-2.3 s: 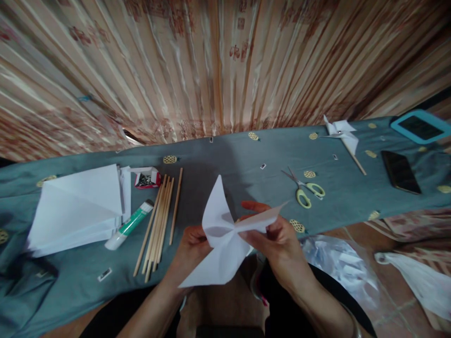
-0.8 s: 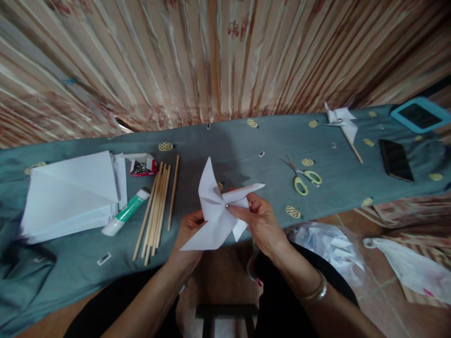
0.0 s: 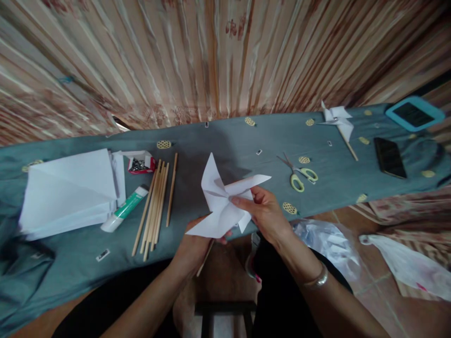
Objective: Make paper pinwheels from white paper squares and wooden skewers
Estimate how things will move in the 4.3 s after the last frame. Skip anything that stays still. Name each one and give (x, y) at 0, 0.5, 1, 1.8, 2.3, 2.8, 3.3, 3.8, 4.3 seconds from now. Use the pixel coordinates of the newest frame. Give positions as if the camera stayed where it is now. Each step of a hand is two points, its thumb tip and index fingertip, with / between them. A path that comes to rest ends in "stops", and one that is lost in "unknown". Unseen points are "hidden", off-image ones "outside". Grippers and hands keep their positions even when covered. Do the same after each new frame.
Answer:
white paper pinwheel on a wooden stick: (228, 202) (228, 220) (226, 226) (223, 224) stops
left hand: (227, 222)/(229, 225) (240, 257)/(242, 260) (240, 268)/(241, 264) (237, 260)/(237, 255) (239, 258)/(239, 255) (238, 258)/(239, 254) (237, 258)/(239, 253) (237, 259)/(238, 254) (235, 257)/(238, 259)
right hand: (231, 200)/(232, 192) (228, 220)/(229, 211) (227, 226)/(228, 217) (225, 219)/(239, 216) (223, 220)/(237, 210) (224, 219)/(239, 211) (222, 221)/(237, 208) (222, 221)/(234, 209) (223, 221)/(232, 208)

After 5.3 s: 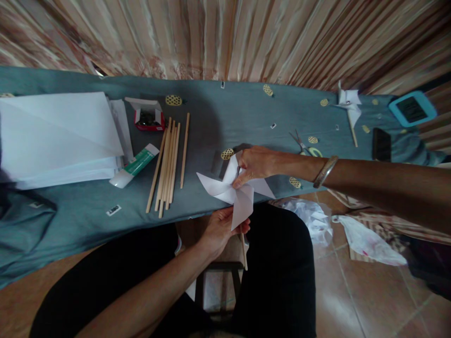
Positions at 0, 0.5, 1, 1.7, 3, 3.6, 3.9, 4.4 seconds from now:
white paper pinwheel on a wooden stick: (235, 189) (235, 189) (235, 189) (238, 167) (247, 93) (245, 94) (260, 107) (261, 102)
left hand: (250, 210)/(250, 215) (251, 209)/(249, 217) (250, 210)/(248, 217) (255, 200)/(250, 203) (251, 154)/(246, 148) (250, 153)/(240, 149) (254, 163)/(245, 159) (250, 161)/(242, 155)
right hand: (234, 188)/(242, 178) (234, 188)/(243, 178) (234, 187)/(244, 177) (238, 160)/(243, 167) (238, 167)/(230, 168) (280, 137)/(270, 135) (307, 122)/(304, 112) (285, 134)/(282, 128)

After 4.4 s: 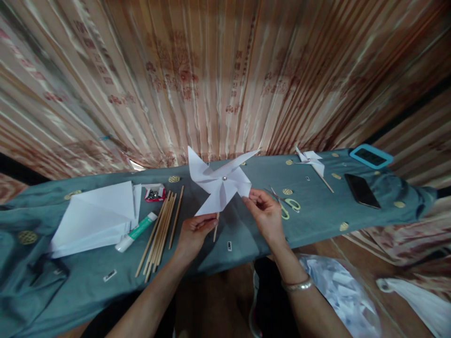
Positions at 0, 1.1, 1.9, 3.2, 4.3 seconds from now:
right hand: (243, 199)/(243, 194) (243, 195)/(248, 186) (243, 200)/(241, 205) (232, 206)/(237, 195) (239, 208)/(241, 201)

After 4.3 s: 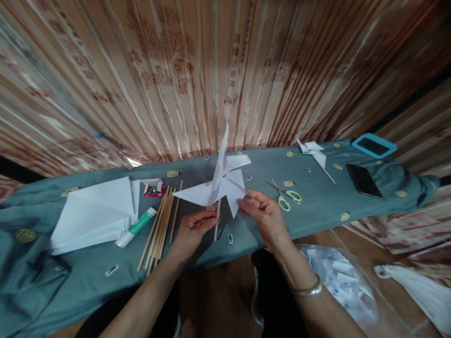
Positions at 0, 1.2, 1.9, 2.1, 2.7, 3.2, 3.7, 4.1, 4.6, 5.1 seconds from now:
white paper pinwheel on a wooden stick: (223, 178) (218, 181) (224, 183) (236, 190) (217, 188) (215, 190) (212, 184) (215, 193) (209, 180) hidden
left hand: (220, 220)/(219, 216) (220, 222)/(219, 218) (222, 225)/(221, 223) (225, 230)/(224, 227) (222, 225)/(221, 221) (224, 223)/(224, 222) (220, 224)/(220, 221) (224, 229)/(222, 226) (223, 223)/(223, 219) (210, 213)/(211, 208)
right hand: (238, 200)/(240, 193) (238, 203)/(242, 192) (265, 199)/(270, 180) (267, 190)/(273, 172) (244, 201)/(249, 187) (218, 217)/(224, 199) (246, 200)/(251, 185) (247, 195)/(254, 180) (222, 213)/(227, 195) (210, 225)/(210, 223)

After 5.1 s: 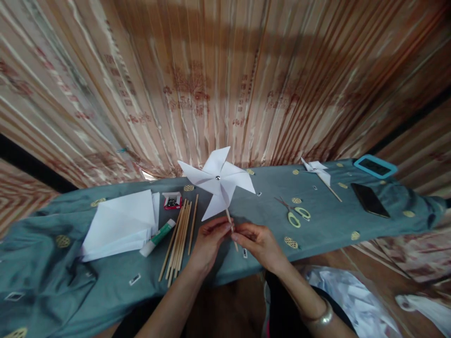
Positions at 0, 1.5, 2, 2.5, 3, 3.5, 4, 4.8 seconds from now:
white paper pinwheel on a wooden stick: (218, 180) hidden (319, 172) stops
white paper square: (121, 222) (121, 222) (121, 222) (121, 222) (121, 222) (121, 222) (121, 224) (116, 231)
left hand: (233, 224)/(231, 220) (267, 243)/(269, 238) (266, 247)/(269, 241) (265, 250)/(269, 242) (259, 258)/(253, 226) (232, 253)/(227, 220) (221, 256)/(215, 224) (224, 254)/(219, 223)

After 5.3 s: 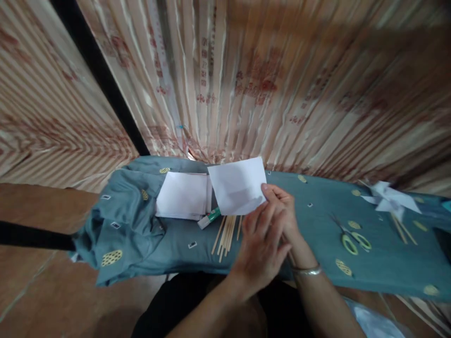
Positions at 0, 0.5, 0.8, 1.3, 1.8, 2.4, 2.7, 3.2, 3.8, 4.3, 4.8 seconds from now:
white paper square: (239, 186) (311, 209) (294, 223) (292, 238) (289, 227) stops
left hand: (292, 246)/(286, 213) (274, 230)/(265, 199) (279, 234)/(281, 205) (268, 242)/(276, 240) (273, 234)/(281, 220) (286, 264)/(289, 241) (289, 264)/(288, 242) (288, 265)/(289, 241) (288, 267)/(288, 242) (289, 268)/(288, 243) (277, 266)/(276, 238)
right hand: (262, 186)/(260, 192) (338, 220)/(326, 220) (322, 248)/(310, 240) (308, 263)/(298, 249) (302, 236)/(298, 225) (299, 233)/(296, 223) (299, 232)/(297, 223) (299, 231)/(297, 223) (298, 231)/(298, 222) (297, 240)/(305, 222) (323, 249)/(326, 233)

